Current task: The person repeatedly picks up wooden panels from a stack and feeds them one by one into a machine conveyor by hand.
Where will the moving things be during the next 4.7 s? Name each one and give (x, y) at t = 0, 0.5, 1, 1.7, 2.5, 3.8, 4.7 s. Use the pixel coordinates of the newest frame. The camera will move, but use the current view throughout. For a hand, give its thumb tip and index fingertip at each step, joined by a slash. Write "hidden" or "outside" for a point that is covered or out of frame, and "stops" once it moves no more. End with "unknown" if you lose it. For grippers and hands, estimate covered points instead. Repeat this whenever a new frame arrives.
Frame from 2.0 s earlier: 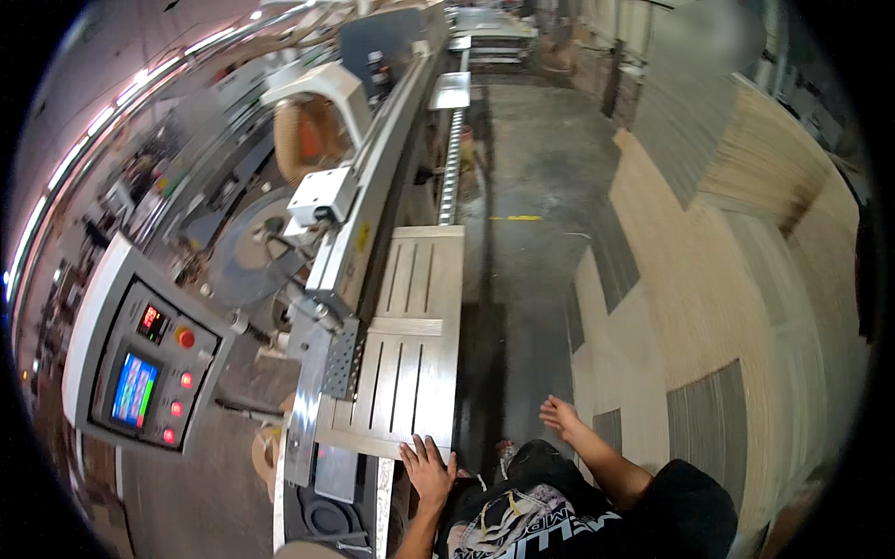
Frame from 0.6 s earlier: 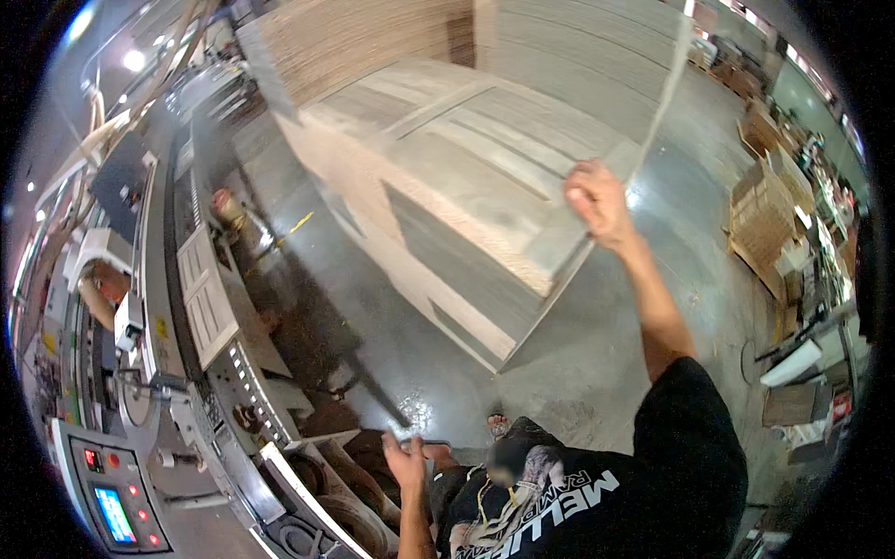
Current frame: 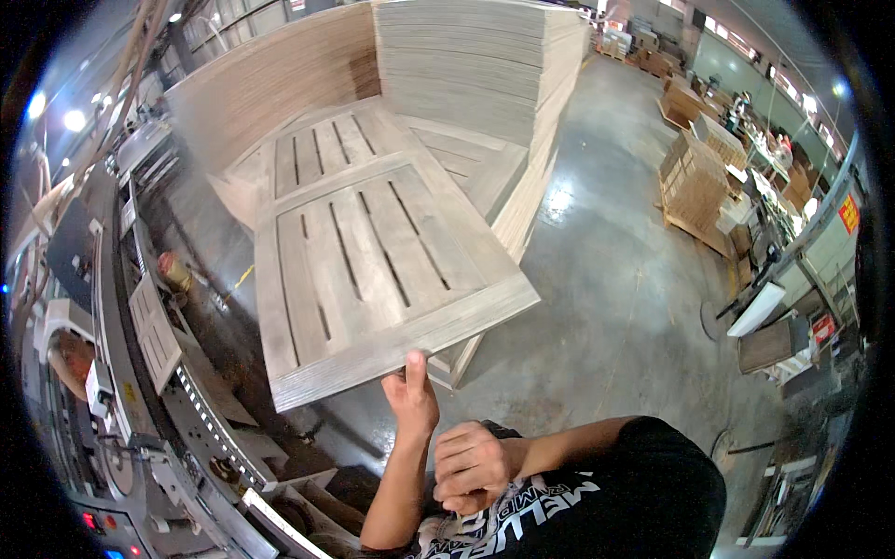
slotted wooden panel: (361, 224) (298, 301) (287, 448) (290, 518) (258, 510) (212, 449) (176, 397)
left hand: (417, 351)/(412, 341) (226, 479)/(238, 461) outside outside (430, 554)/outside (324, 493)/(290, 512) (271, 447)/(240, 448)
right hand: (440, 494)/(444, 486) (441, 317)/(400, 323) (304, 400)/(302, 404) (281, 470)/(303, 475) (276, 468)/(311, 462) (224, 388)/(243, 395) (304, 373)/(308, 379)

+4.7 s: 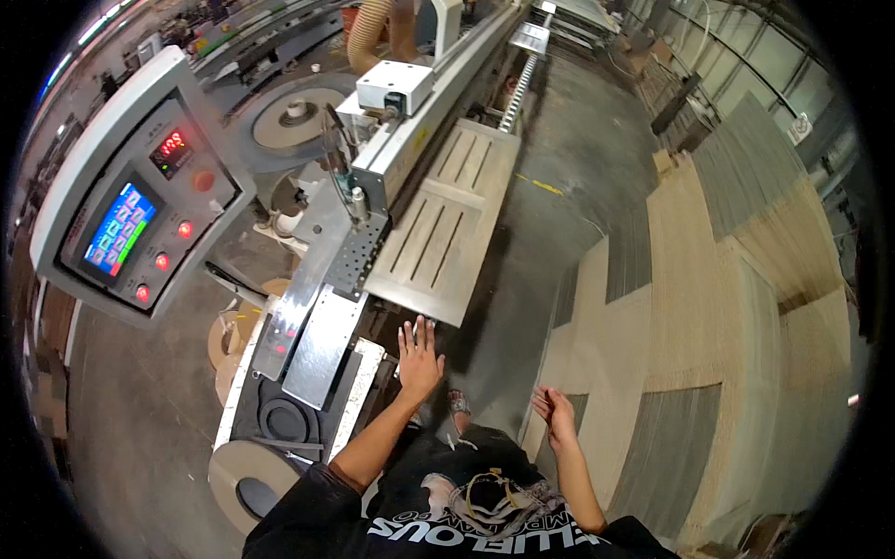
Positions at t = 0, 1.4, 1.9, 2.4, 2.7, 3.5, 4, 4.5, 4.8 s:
slotted wooden panel: (445, 212) (507, 121) stops
slotted wooden panel: hidden (734, 390) (709, 436) (691, 409) (616, 397) (338, 546) (365, 471) (381, 407) (384, 380)
left hand: (443, 356)/(427, 322) (526, 454)/(512, 421) (636, 533)/(634, 516) (626, 467)/(624, 449) (483, 459)/(482, 420) (315, 525)/(305, 509) (334, 514)/(330, 512) (387, 523)/(330, 516) (385, 525)/(338, 505)
right hand: (554, 389)/(543, 387) (732, 510)/(720, 504) outside (609, 486)/(592, 486) (682, 459)/(662, 430) (481, 389)/(453, 388) (421, 369)/(427, 373) (411, 361)/(429, 370) (415, 353)/(436, 362)

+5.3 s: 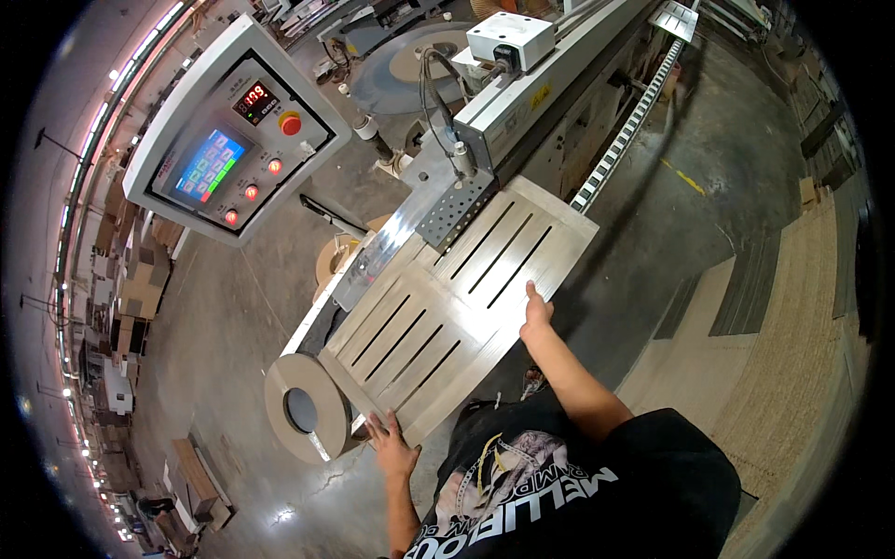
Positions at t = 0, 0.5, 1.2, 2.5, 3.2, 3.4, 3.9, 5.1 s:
slotted wooden panel: (453, 307) (484, 265) (539, 208) (672, 35) stops
slotted wooden panel: hidden hidden hidden outside outside outside (678, 542) (436, 377)
left hand: (419, 449)/(387, 411) (448, 416)/(419, 376) (505, 350)/(492, 310) (466, 420)/(452, 390) outside outside (539, 558)/(549, 550) (320, 409)/(328, 411)
right hand: (527, 282)/(544, 302) (575, 247)/(569, 259) (604, 426)/(591, 422) outside outside outside outside (484, 416)/(471, 405)

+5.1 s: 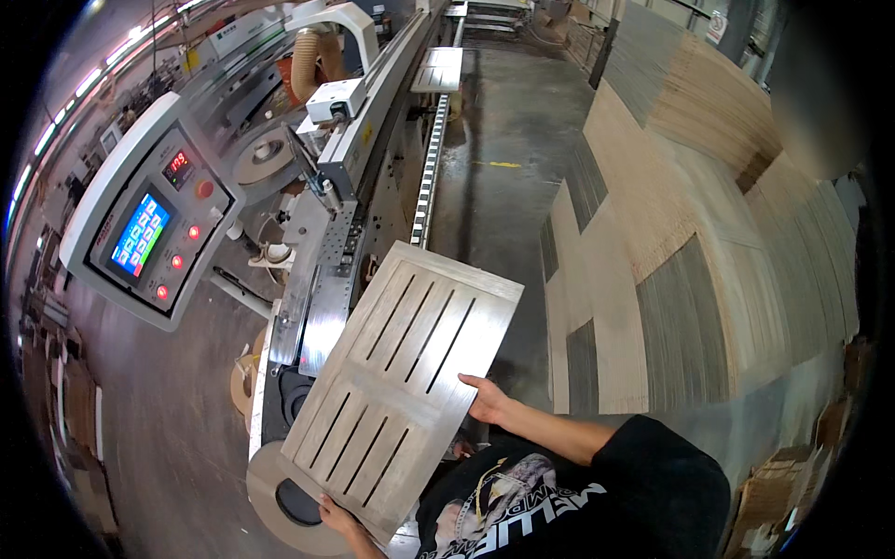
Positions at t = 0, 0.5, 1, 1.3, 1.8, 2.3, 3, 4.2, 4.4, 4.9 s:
slotted wooden panel: (399, 384) (369, 339) (376, 287) (385, 249) (410, 203) (399, 187) (365, 159) (713, 267) stops
slotted wooden panel: hidden hidden hidden hidden hidden hidden hidden (738, 286) (741, 312) (734, 314)
left hand: (319, 495)/(328, 497) (359, 502)/(335, 513) (428, 514)/(374, 498) (427, 499)/(375, 482) (427, 469)/(370, 452) (432, 409)/(392, 386) (444, 323)/(428, 295) (532, 385)/(521, 368) (606, 401)/(600, 376) (646, 395)/(640, 383)
right hand: (459, 373)/(442, 380) (426, 341)/(430, 357) (412, 329)/(430, 345) (412, 312)/(436, 327) (412, 280)/(432, 296) (461, 252)/(462, 264) (585, 333)/(578, 339) (727, 350)/(719, 354) (697, 377)/(687, 367) (609, 462)/(601, 463)

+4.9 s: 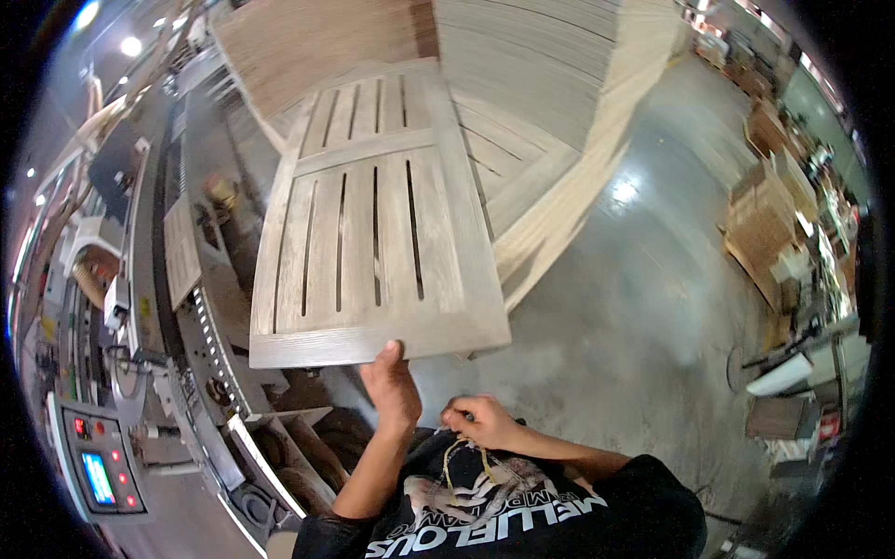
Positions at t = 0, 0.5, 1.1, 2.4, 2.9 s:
slotted wooden panel: (371, 203) (287, 292) (278, 411) (279, 461) (260, 437)
left hand: (389, 347)/(389, 334) (235, 459)/(249, 447) (322, 530)/(333, 529) (391, 527)/(355, 549) (362, 496)/(322, 515)
right hand: (445, 418)/(448, 420) (409, 315)/(385, 312) (313, 369)/(307, 387) (281, 411)/(307, 422) (261, 371)/(276, 388)

